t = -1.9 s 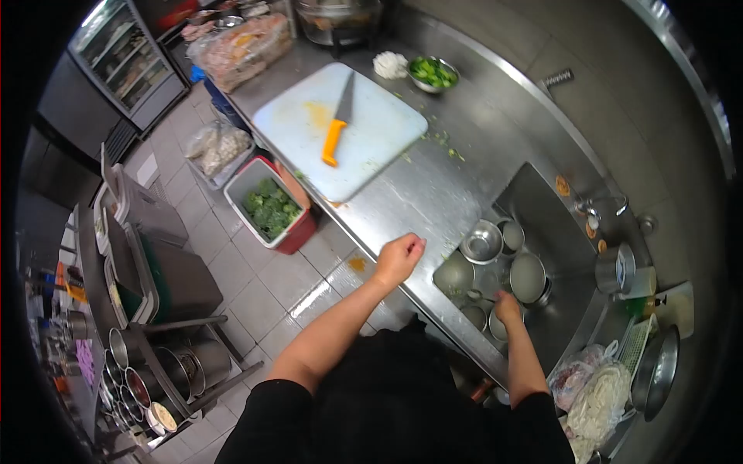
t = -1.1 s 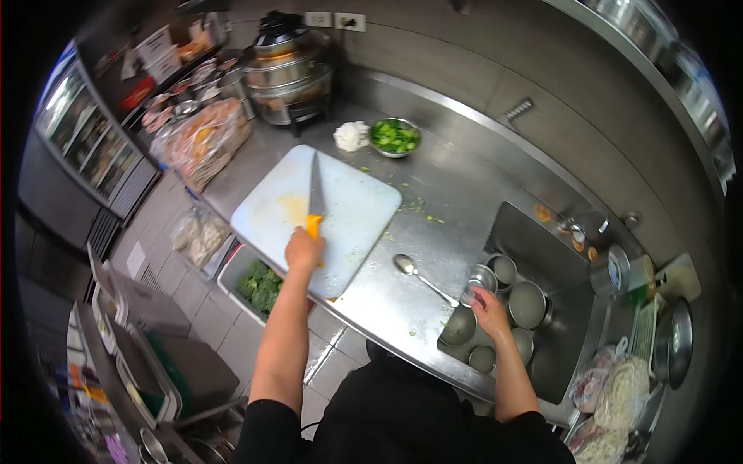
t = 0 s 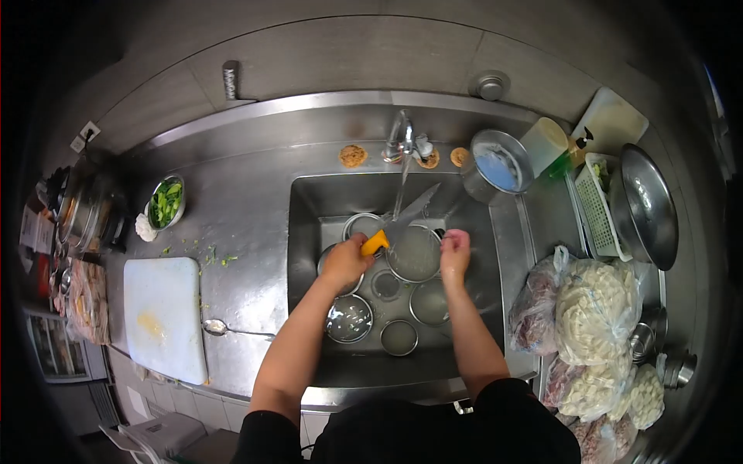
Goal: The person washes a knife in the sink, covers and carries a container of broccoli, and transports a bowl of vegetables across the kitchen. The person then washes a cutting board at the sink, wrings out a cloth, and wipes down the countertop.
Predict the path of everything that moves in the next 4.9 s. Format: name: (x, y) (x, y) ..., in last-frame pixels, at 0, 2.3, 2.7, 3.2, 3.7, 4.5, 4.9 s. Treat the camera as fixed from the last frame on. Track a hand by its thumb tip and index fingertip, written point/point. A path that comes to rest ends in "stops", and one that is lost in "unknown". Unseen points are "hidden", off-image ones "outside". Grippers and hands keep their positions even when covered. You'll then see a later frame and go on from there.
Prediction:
yellow-handled kitchen knife: (397, 223) hidden outside hidden hidden hidden hidden
red and white cooler of broccoli: (208, 367) (208, 367) (208, 367) (208, 367) (208, 367) (206, 366) (231, 362)

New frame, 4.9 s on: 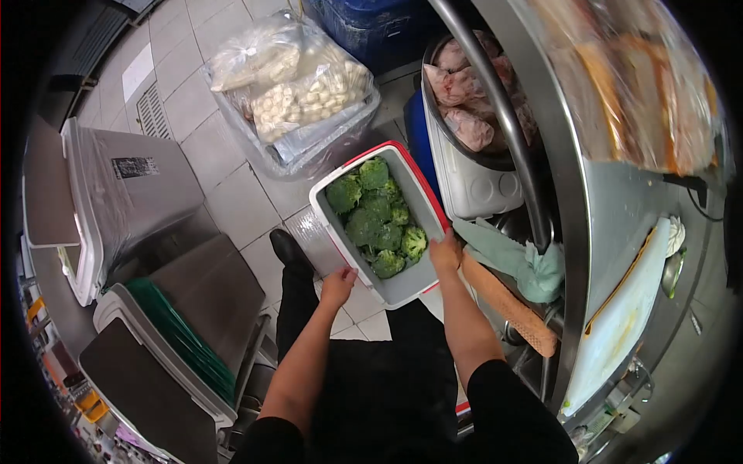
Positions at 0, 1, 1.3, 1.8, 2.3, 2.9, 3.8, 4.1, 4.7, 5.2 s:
red and white cooler of broccoli: (381, 224) (381, 225) (371, 242) (259, 215) (150, 9) hidden hidden hidden hidden hidden
left hand: (358, 269)/(354, 269) (359, 169)/(357, 183) (303, 185)/(297, 202) unknown
right hand: (430, 242)/(447, 230) (412, 292)/(421, 292) (418, 319)/(428, 317) outside unknown

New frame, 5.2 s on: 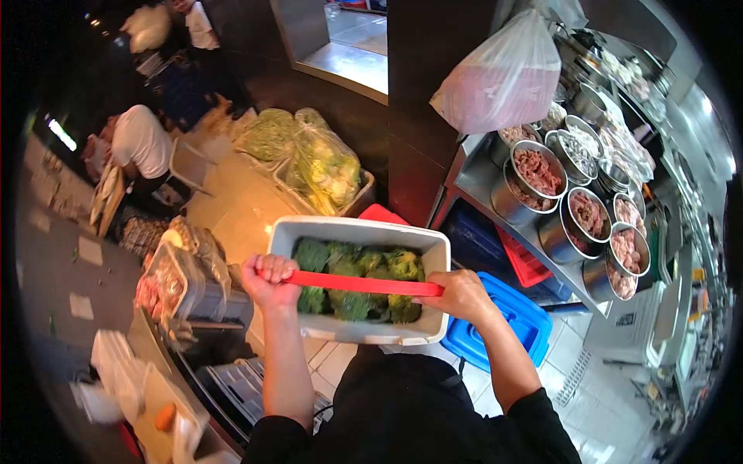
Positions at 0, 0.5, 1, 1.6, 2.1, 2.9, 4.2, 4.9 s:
red and white cooler of broccoli: (358, 281) (384, 229) (386, 237) stops
red cooler lid: (522, 258) (522, 258) (522, 258) (521, 269) (465, 309) (363, 204) (383, 217) (411, 236)
left hand: (254, 252)/(258, 270) (314, 183)/(315, 192) (331, 196)/(322, 194) (386, 306)/(386, 304) (397, 266)/(400, 267) (282, 169)/(303, 168) (346, 204)/(332, 188) (472, 342)/(471, 332)
right hand: (417, 300)/(432, 287) (402, 258)/(413, 251) (460, 210)/(469, 201) (528, 271)/(527, 270) (520, 352)/(519, 346) (458, 241)/(456, 230) (430, 247)/(446, 234) (509, 435)/(508, 432)

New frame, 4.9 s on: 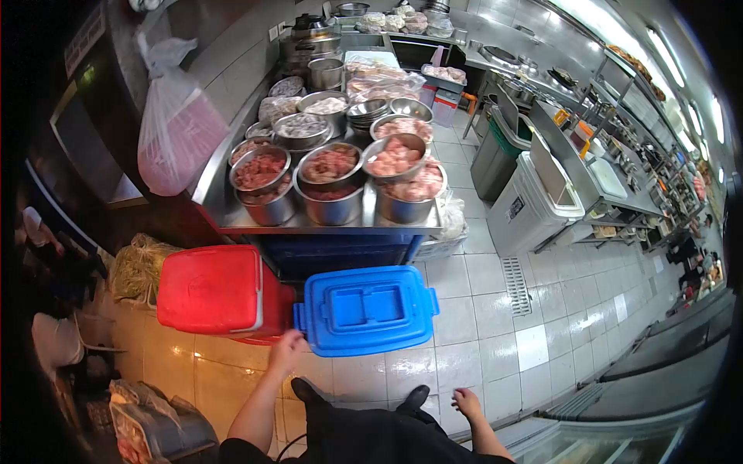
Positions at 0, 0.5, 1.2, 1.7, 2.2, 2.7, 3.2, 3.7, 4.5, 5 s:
steel bowl of leafy greens: hidden hidden (322, 53) (322, 53) (322, 53) (322, 53) (322, 53) (325, 50) (409, 55) (427, 87)
left hand: (301, 339)/(298, 331) (418, 353)/(411, 356) (477, 186)/(472, 191) (468, 206)/(466, 213) (436, 107)/(432, 111) (427, 69)/(427, 73) (360, 38)/(358, 42) (332, 48)/(330, 51) (428, 47)/(426, 50) (471, 79)/(470, 83)
right hand: (453, 389)/(453, 387) (529, 306)/(525, 307) (582, 215)/(578, 217) (539, 105)/(537, 106) (510, 76)/(508, 79) (450, 47)/(449, 49) (406, 39)/(404, 40) (382, 34)/(381, 36) (404, 46)/(404, 47) (423, 78)/(423, 78)

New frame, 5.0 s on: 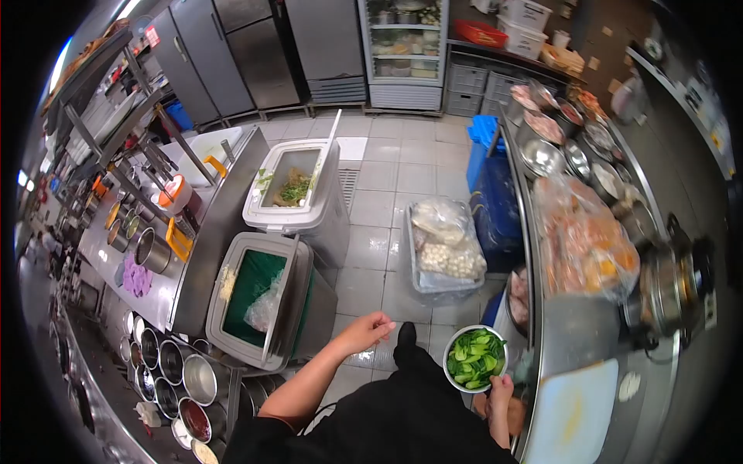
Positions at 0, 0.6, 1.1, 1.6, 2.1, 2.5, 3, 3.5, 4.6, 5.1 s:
steel bowl of leafy greens: (476, 358) (420, 179) (387, 112) (344, 92) (293, 95) (231, 104) (186, 125) (172, 128) (99, 150) (94, 152)
small empty steel bowl: hidden (150, 163) (150, 163) (150, 163) (150, 163) (150, 163) (150, 163) (123, 150) (106, 176) (106, 176)
left hand: (392, 322)/(390, 325) (309, 147)/(312, 153) (319, 107)/(318, 113) (314, 87)/(315, 93) (267, 83)/(268, 88) (222, 107)/(223, 114) (154, 147)/(155, 154) (120, 148)/(119, 151) (103, 153)/(101, 158) unknown
right hand: (492, 372)/(492, 369) (439, 181)/(440, 181) (400, 108)/(399, 108) (351, 85)/(351, 86) (297, 89)/(299, 89) (236, 103)/(238, 102) (189, 119)/(189, 121) (177, 122)/(177, 123) (102, 145)/(102, 147) unknown

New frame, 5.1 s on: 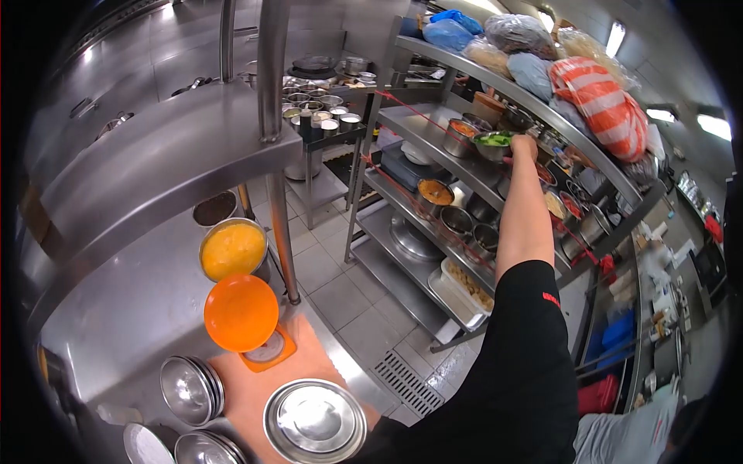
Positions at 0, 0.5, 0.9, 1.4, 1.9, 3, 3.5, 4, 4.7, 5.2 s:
steel bowl of leafy greens: (423, 318) (440, 244) (449, 192) hidden hidden hidden hidden hidden hidden hidden

